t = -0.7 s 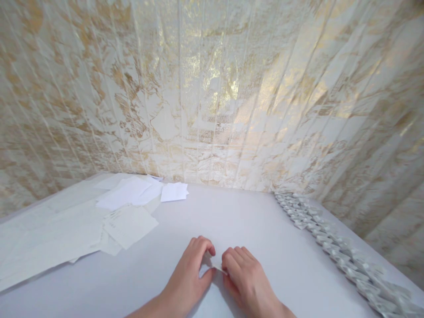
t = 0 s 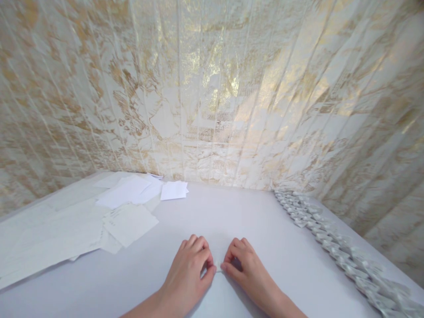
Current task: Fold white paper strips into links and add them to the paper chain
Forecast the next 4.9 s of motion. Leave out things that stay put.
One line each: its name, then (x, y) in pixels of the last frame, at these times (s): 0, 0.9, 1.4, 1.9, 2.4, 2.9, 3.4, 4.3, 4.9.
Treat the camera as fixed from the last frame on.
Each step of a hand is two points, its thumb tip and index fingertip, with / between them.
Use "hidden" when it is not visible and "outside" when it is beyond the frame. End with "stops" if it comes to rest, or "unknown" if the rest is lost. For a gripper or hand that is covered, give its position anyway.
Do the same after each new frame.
small folded white paper link: (219, 269) (220, 267) (214, 262) (218, 253) (219, 254) (218, 260) (218, 258) (222, 260) (218, 259)
left hand: (209, 265)/(212, 270) (211, 268)/(218, 265) (212, 268)/(215, 265) (215, 263)/(219, 253) (217, 263)/(219, 253) (216, 261)/(221, 250) (222, 257)/(217, 244) (214, 273)/(224, 263) (217, 258)/(217, 261)
right hand: (223, 263)/(226, 268) (232, 266)/(222, 265) (225, 264)/(217, 266) (223, 258)/(214, 254) (222, 260)/(216, 256) (226, 260)/(215, 261) (222, 255)/(220, 256) (223, 250)/(222, 257) (221, 257)/(223, 262)

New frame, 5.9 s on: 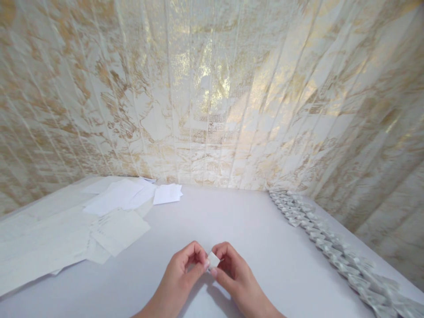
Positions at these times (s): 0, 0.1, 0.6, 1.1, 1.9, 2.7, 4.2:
small folded white paper link: (212, 261) (214, 262) (211, 264) (211, 271) (213, 269) (211, 262) (211, 264)
left hand: (211, 259)/(203, 268) (214, 262)/(207, 271) (214, 253)/(211, 269) (216, 257)/(210, 273) (217, 265)/(211, 280) (212, 260)/(208, 260) (205, 251)/(205, 258)
right hand: (212, 265)/(216, 264) (213, 264)/(219, 268) (213, 272)/(208, 266) (212, 274)/(214, 277) (212, 266)/(213, 268) (218, 264)/(216, 268) (218, 272)/(214, 253)

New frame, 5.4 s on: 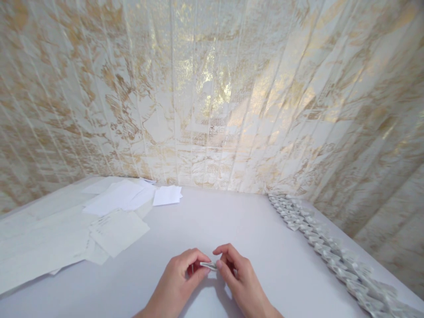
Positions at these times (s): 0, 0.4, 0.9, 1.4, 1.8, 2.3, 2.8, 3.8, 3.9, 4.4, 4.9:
small folded white paper link: (210, 266) (211, 263) (210, 265) (209, 265) (209, 268) (209, 271) (207, 272) (298, 228) (303, 231) (301, 232) (299, 233)
left hand: (207, 268)/(210, 270) (210, 265)/(214, 265) (208, 263)/(211, 262) (202, 271)/(208, 264) (203, 273)/(209, 264) (196, 279)/(209, 264) (197, 271)/(208, 262) (208, 273)/(212, 268) (207, 273)/(212, 269) (206, 275)/(212, 273) (205, 260)/(206, 250)
right hand: (217, 260)/(213, 259) (218, 260)/(214, 258) (220, 257)/(215, 256) (217, 271)/(211, 259) (221, 266)/(213, 257) (218, 273)/(210, 260) (217, 277)/(212, 268) (297, 228)/(294, 232) (303, 230)/(299, 234) (302, 231)/(297, 233) (234, 253)/(227, 247)

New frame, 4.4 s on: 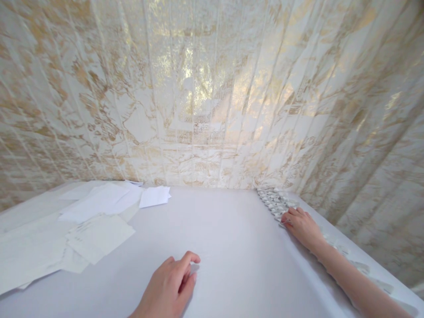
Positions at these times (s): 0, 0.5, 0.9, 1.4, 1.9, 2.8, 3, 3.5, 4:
left hand: (192, 273)/(199, 270) (190, 258)/(192, 248) (191, 271)/(198, 258) (196, 273)/(202, 264) (198, 270)/(201, 267) (152, 245)/(160, 229) (117, 249)/(111, 230) unknown
right hand: (287, 222)/(284, 224) (218, 248)/(212, 243) (203, 263)/(197, 251) (203, 257)/(196, 252) (202, 255)/(195, 252) (200, 261)/(194, 254) (198, 268)/(194, 252) (195, 276)/(192, 257) (197, 276)/(194, 252)

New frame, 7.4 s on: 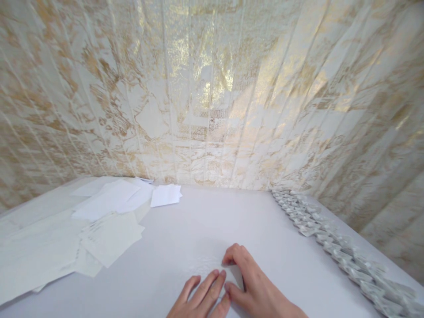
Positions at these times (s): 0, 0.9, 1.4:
right hand: (236, 282)/(226, 272) (231, 298)/(215, 280) (226, 309)/(215, 276)

